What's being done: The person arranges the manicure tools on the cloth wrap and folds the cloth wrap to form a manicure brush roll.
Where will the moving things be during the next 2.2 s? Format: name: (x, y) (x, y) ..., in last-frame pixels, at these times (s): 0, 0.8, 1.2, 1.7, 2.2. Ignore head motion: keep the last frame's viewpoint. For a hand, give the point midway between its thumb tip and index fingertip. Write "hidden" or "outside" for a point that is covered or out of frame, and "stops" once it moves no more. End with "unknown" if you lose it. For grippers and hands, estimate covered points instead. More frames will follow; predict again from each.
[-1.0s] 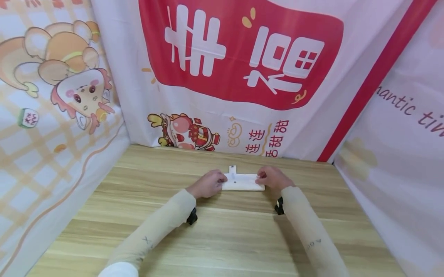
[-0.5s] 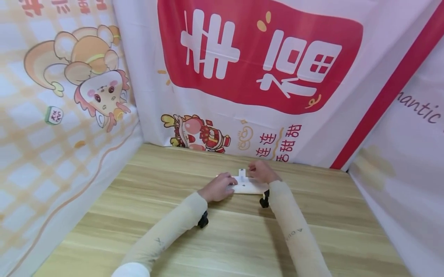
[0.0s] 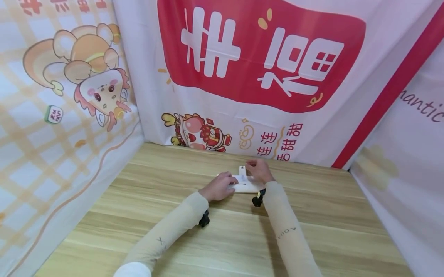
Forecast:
right hand: (242, 164) (243, 177) (242, 181) (241, 183) (240, 187)

